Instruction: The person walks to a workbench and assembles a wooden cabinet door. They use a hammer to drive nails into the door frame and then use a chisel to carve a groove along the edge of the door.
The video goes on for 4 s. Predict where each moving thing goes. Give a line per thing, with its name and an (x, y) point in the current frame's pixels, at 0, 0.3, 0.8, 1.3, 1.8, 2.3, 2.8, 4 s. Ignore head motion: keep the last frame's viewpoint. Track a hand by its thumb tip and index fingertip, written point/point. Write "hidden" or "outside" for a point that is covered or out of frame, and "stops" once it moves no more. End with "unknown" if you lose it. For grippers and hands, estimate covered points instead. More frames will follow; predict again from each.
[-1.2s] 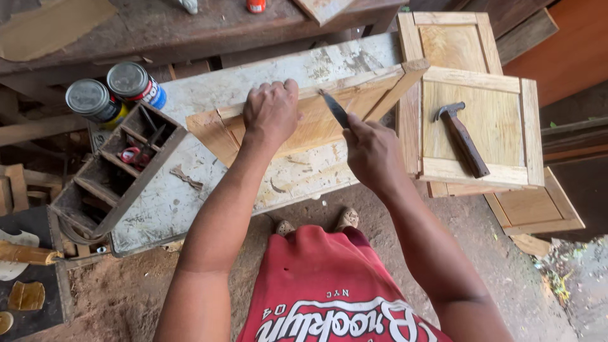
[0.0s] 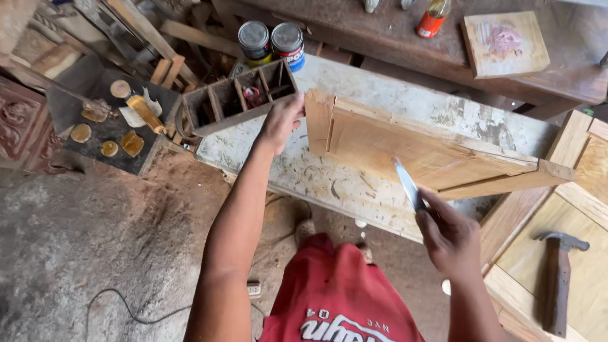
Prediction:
wooden cabinet door: (418, 154) (413, 148) (375, 130) (375, 124) (372, 129) (374, 129) (378, 130) (377, 134)
knife with dark handle: (412, 192) (364, 137) (338, 121) (339, 126) (327, 124) (330, 122) (325, 120) (333, 130)
left hand: (300, 92)/(310, 94) (313, 95)/(311, 105) (313, 95)/(312, 106) (310, 92)/(309, 102) (306, 101)/(307, 109) (306, 100)/(307, 110) stops
right hand: (420, 213)/(423, 193) (370, 155)/(373, 135) (341, 136)/(345, 119) (341, 141)/(346, 123) (331, 150)/(332, 131) (333, 150)/(333, 130) (334, 141)/(334, 122) (337, 151)/(337, 136)

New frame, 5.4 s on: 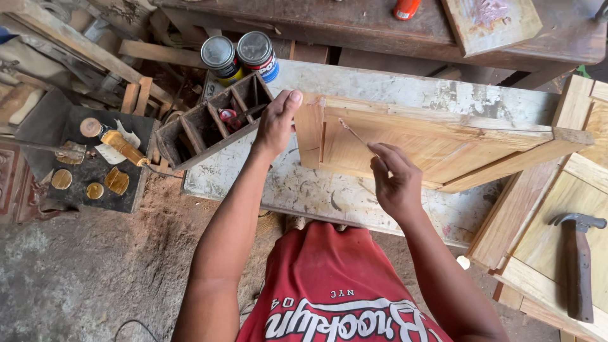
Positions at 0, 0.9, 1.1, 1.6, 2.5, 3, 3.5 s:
wooden cabinet door: (423, 144) (407, 135) (406, 135) (405, 137) (394, 139) (398, 139) (353, 182)
knife with dark handle: (361, 140) (336, 115) (337, 123) (338, 121) (342, 145) (429, 291) (441, 316)
left hand: (295, 94)/(303, 103) (299, 82)/(302, 95) (299, 83)/(302, 96) (300, 83)/(304, 94) (299, 99)/(305, 99) (308, 91)/(308, 74) (247, 165)/(258, 162)
right hand: (373, 160)/(368, 147) (340, 134)/(344, 126) (342, 142)/(344, 130) (341, 139)/(346, 127) (356, 170)/(356, 157) (422, 290)/(429, 284) (452, 326)/(420, 304)

